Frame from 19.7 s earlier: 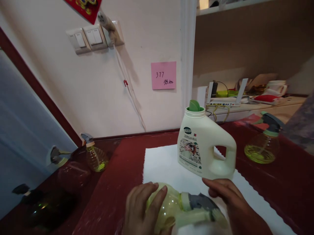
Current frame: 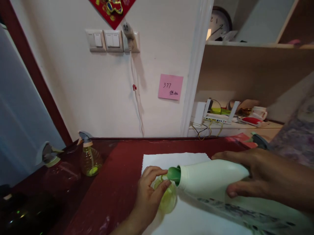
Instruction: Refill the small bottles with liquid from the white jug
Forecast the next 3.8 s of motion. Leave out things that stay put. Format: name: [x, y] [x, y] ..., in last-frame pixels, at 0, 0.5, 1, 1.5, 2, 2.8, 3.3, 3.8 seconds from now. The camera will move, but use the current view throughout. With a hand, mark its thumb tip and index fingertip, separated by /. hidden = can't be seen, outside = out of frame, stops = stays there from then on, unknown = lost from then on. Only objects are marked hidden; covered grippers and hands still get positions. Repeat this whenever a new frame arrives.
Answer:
gray and green trigger spray head: hidden [268, 222] [268, 222] [273, 220] [276, 218] [264, 198] [247, 170] hidden
white jug with green spout: [233, 191] [242, 168] [196, 156] [191, 155] stops
left hand: [168, 180]/[169, 174] [166, 180]/[167, 174] [165, 180]/[165, 173] [164, 180]/[164, 173] [166, 178]/[156, 167] [163, 179]/[158, 168] [152, 170]/[155, 171] [147, 167]/[150, 174]
right hand: [226, 189]/[219, 167] [232, 152]/[224, 136] [207, 147]/[207, 137] [208, 152]/[204, 142] [271, 222]/[249, 200] unknown

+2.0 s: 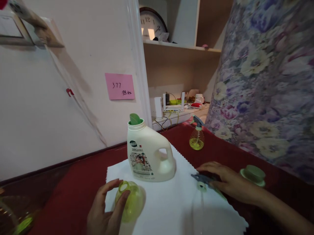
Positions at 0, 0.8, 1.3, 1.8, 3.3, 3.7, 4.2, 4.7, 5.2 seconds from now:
small translucent yellow-green bottle: [130, 201] [127, 207] [123, 213] [123, 213] [123, 213] [124, 213] [128, 210] stops
gray and green trigger spray head: [205, 180] [180, 174] [145, 165] [66, 189] [91, 206] [103, 197] [115, 187] stops
left hand: [125, 190]/[115, 182] [120, 194]/[116, 183] [101, 192]/[110, 190] [93, 192]/[102, 197] [109, 192]/[120, 189] [125, 196]/[124, 188] [128, 191]/[121, 187] [127, 189]/[124, 183] [126, 189]/[129, 180]

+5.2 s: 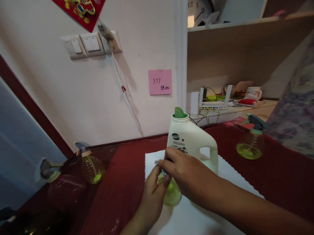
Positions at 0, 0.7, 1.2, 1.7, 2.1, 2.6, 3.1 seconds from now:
left hand: [171, 173]/[171, 166] [169, 172]/[170, 165] [172, 173]/[168, 164] [174, 174]/[166, 166] [171, 172]/[171, 163] [172, 173]/[170, 165] [159, 167]/[168, 169]
right hand: [169, 170]/[158, 163] [168, 170]/[158, 164] [170, 171]/[160, 167] [168, 171]/[158, 166] [167, 171]/[159, 166] [168, 171]/[158, 165] [188, 167]/[183, 146]

